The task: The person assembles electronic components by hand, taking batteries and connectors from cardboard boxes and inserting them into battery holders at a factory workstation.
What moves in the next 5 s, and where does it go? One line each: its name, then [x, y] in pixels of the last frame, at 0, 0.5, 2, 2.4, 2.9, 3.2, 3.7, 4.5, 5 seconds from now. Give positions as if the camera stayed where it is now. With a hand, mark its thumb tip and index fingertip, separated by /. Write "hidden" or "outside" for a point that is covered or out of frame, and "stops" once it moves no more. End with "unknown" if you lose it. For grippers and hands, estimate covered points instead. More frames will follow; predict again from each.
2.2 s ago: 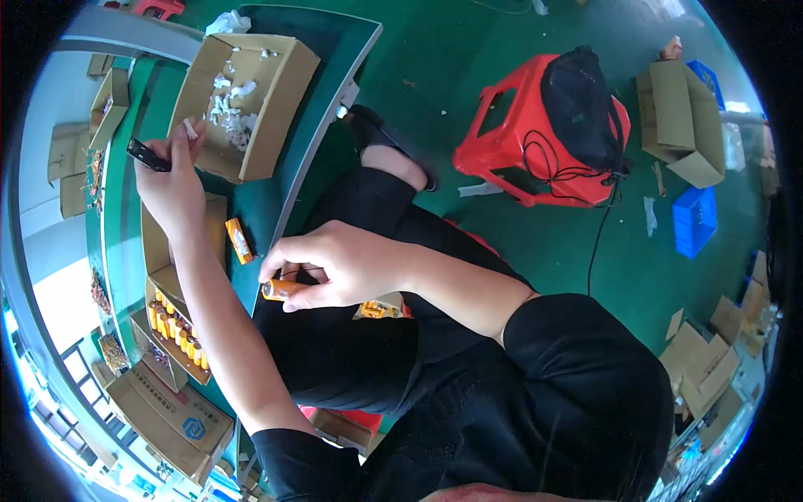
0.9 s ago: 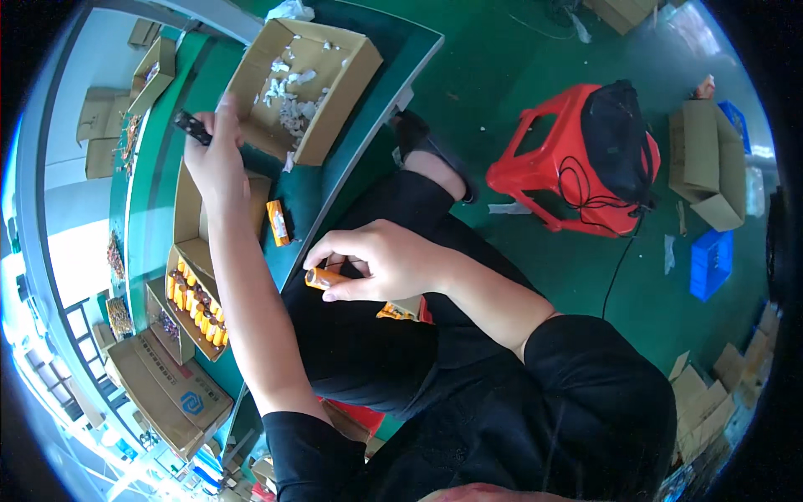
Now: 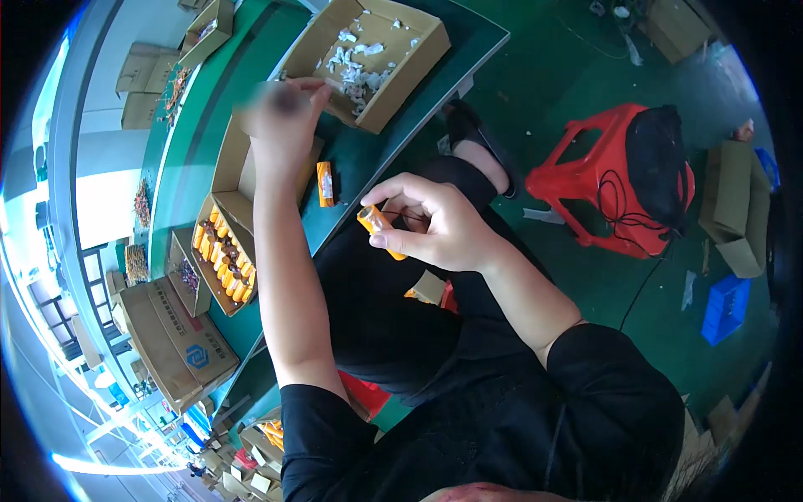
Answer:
black circuit board: hidden hidden [305, 83] [307, 80] [303, 82] [316, 83] [281, 186] [345, 224] [319, 234]
orange battery with wires: [381, 232] [379, 236] [378, 239] [379, 240] [379, 240] [380, 237] [404, 204] [389, 224] [414, 214]
left hand: [322, 90]/[304, 110] [323, 91]/[306, 102] [340, 91]/[327, 96] [339, 84]/[323, 100] [330, 84]/[315, 91] [334, 79]/[319, 87] [348, 180]/[327, 174] [381, 232]/[377, 222] [369, 240]/[369, 218]
right hand: [381, 248]/[370, 208] [381, 252]/[368, 213] [377, 254]/[364, 219] [378, 253]/[366, 220] [380, 253]/[366, 221] [380, 250]/[366, 217] [404, 222]/[396, 174] [397, 233]/[380, 170] [419, 219]/[389, 175]

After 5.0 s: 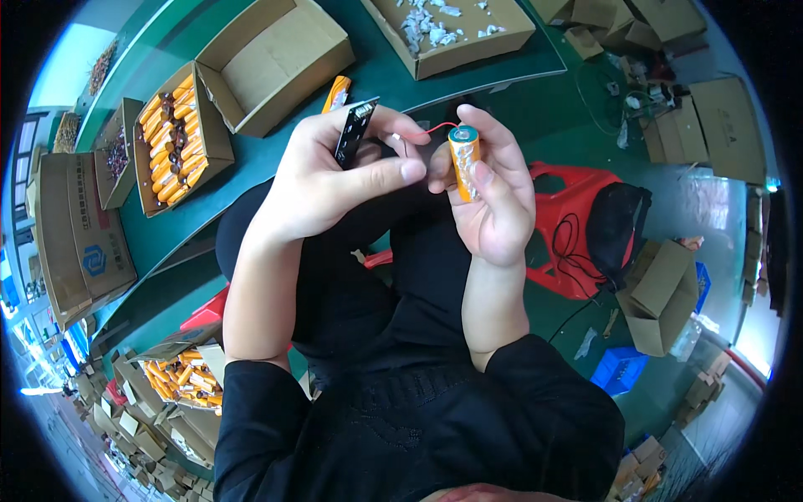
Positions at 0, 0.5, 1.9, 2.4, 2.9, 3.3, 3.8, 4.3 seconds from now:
black circuit board: [353, 134] [366, 152] [406, 180] [410, 186] [411, 185] [413, 179] [421, 174] [404, 150]
orange battery with wires: [465, 163] [433, 202] [479, 204] [473, 205] [474, 203] [478, 202] hidden hidden
left hand: [417, 166]/[419, 144] [417, 185]/[415, 169] [395, 141]/[422, 132] [398, 148]/[415, 125] [400, 149]/[415, 125] [405, 146]/[414, 118] [424, 147]/[431, 107] [406, 117]/[420, 94]
right hand: [469, 170]/[460, 115] [419, 195]/[406, 177] [433, 183]/[433, 183] [430, 187]/[430, 187] [432, 188]/[432, 188] [435, 182]/[435, 185] [445, 177]/[444, 183] [446, 159]/[436, 158]

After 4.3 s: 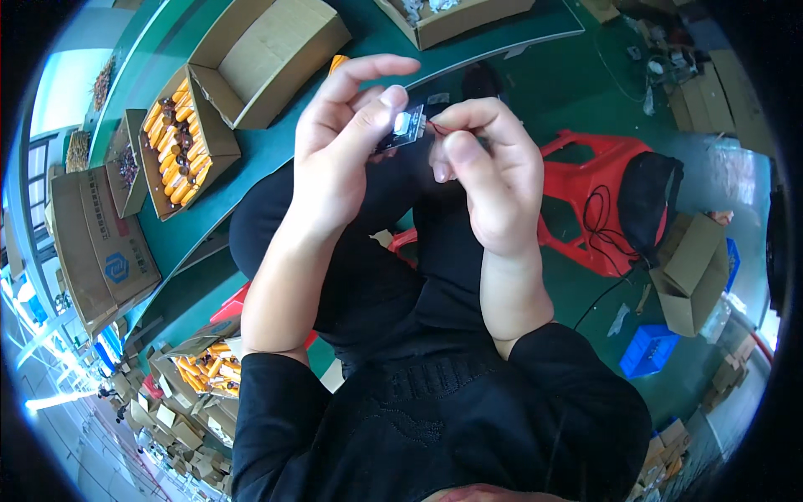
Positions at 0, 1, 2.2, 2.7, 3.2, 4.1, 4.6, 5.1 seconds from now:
black circuit board: [401, 129] [400, 134] [168, 354] [197, 377] [211, 408] [225, 165] [304, 151] [280, 161]
orange battery with wires: [338, 64] [338, 64] [338, 64] [338, 64] [338, 64] [336, 95] [367, 161] [400, 124]
white tape strip: hidden hidden hidden hidden hidden [361, 101] [367, 177] [391, 119]
left hand: [397, 93]/[413, 65] [392, 88]/[409, 79] [151, 360]/[159, 332] [184, 381]/[185, 363] [180, 376]/[241, 381] [192, 187]/[298, 131] [340, 163]/[360, 134] [329, 149]/[337, 119]
right hand: [448, 136]/[438, 135] [439, 149]/[419, 141] [279, 356]/[259, 314] [287, 325]/[279, 302] [307, 192]/[299, 172] [330, 152]/[356, 40] [396, 168]/[408, 74] [391, 162]/[379, 94]

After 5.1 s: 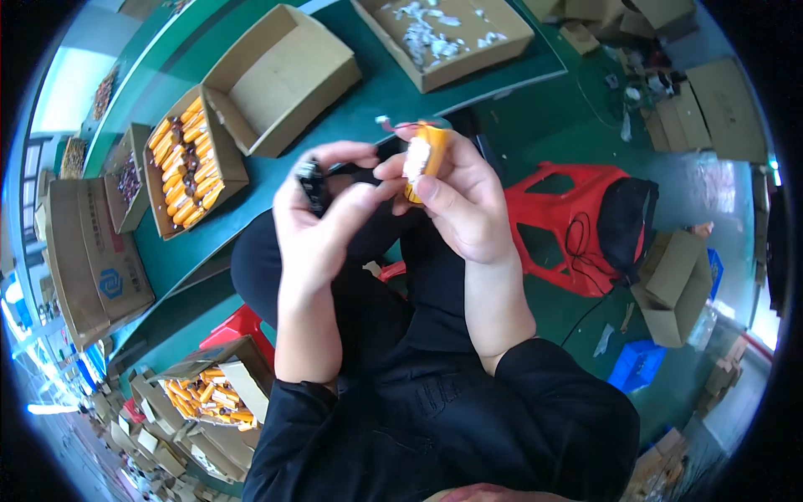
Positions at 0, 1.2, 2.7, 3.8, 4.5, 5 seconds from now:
black circuit board: [314, 187] [329, 178] [337, 223] [335, 180] [327, 171] [274, 175]
orange battery with wires: [425, 163] [395, 177] [426, 162] [493, 169] [486, 175] [488, 169]
white tape strip: [415, 158] [379, 178] [409, 192] [419, 161] [406, 164] [400, 160]
left hand: [361, 180]/[366, 154] [384, 183]/[374, 175] [402, 203]/[389, 189] [354, 182]/[394, 153] [345, 155]/[386, 155] [276, 148]/[320, 149]
right hand: [414, 195]/[405, 135] [394, 202]/[394, 156] [435, 169]/[418, 138] [435, 174]/[467, 168] [424, 178]/[461, 175] [425, 166]/[459, 160]

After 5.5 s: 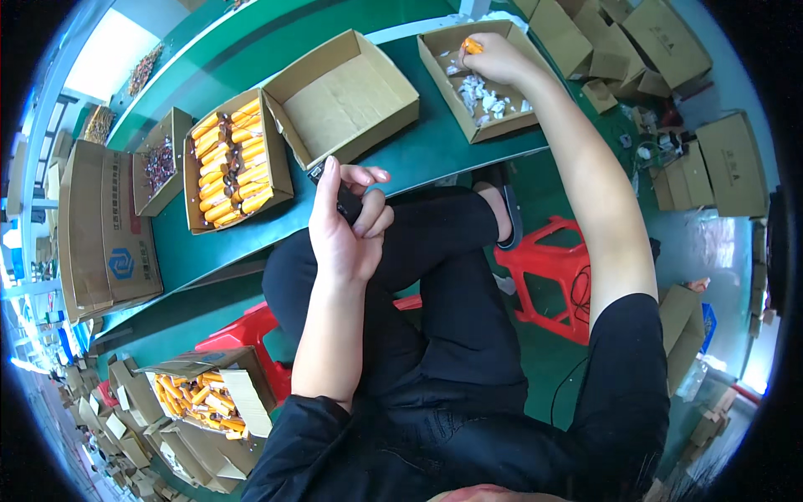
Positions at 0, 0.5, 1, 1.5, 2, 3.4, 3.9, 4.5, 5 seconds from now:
black circuit board: [339, 192] [342, 193] [342, 201] [362, 214] [383, 226] [383, 213] [395, 209] [409, 214] [386, 206]
orange battery with wires: [473, 48] [465, 48] [517, 25] [500, 215] [502, 227] [501, 225] [501, 224] [499, 230] [548, 219]
left hand: [325, 161]/[363, 176] [330, 165]/[366, 182] [343, 178]/[383, 175] [422, 222]/[405, 162] [446, 234]/[422, 164] [439, 240]/[419, 160] [432, 239]/[433, 167] [434, 248]/[449, 179] [382, 215]/[415, 152]
right hand: [461, 58]/[467, 52] [461, 66]/[473, 51] [482, 41]/[489, 31] [453, 225]/[465, 194] [448, 232]/[458, 219] [446, 247]/[457, 206] [449, 247]/[462, 216] [443, 262]/[463, 218] [523, 212]/[528, 187]

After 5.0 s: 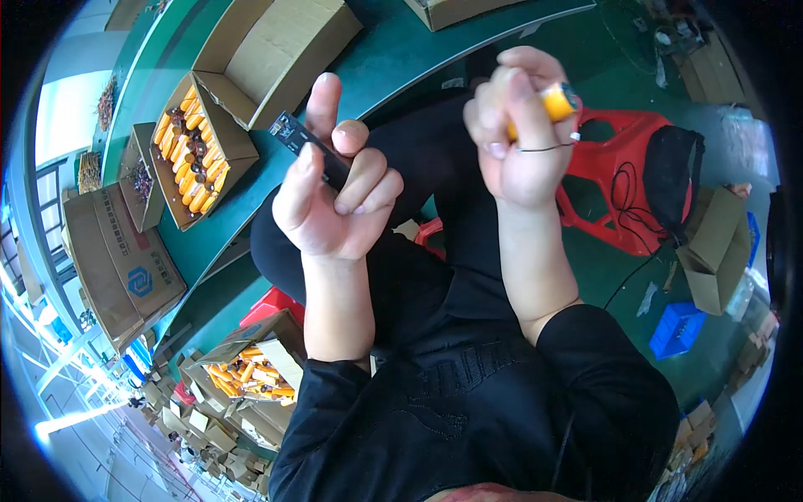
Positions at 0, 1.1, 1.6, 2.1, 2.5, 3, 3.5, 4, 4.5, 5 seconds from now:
black circuit board: [309, 148] [343, 155] [321, 152] [328, 152] [312, 150] [347, 155] [321, 169] [314, 163] [382, 165] [328, 152]
orange battery with wires: [547, 108] [503, 131] [478, 140] [478, 137] [504, 151] [513, 155] [501, 132] [505, 115] [438, 115] [432, 137]
left hand: [305, 161]/[329, 69] [422, 177]/[376, 92] [391, 176]/[347, 83] [393, 177]/[354, 81] [351, 183]/[347, 86] [381, 165]/[419, 132] [363, 161]/[431, 135] [355, 154]/[407, 131] [452, 161]/[428, 129] [396, 132]/[393, 125]
right hand: [504, 103]/[504, 66] [410, 168]/[430, 112] [392, 181]/[407, 122] [396, 183]/[408, 123] [416, 167]/[434, 125] [413, 161]/[445, 101] [435, 149]/[432, 103] [451, 115]/[430, 78] [415, 121]/[413, 84] [409, 160]/[395, 133]

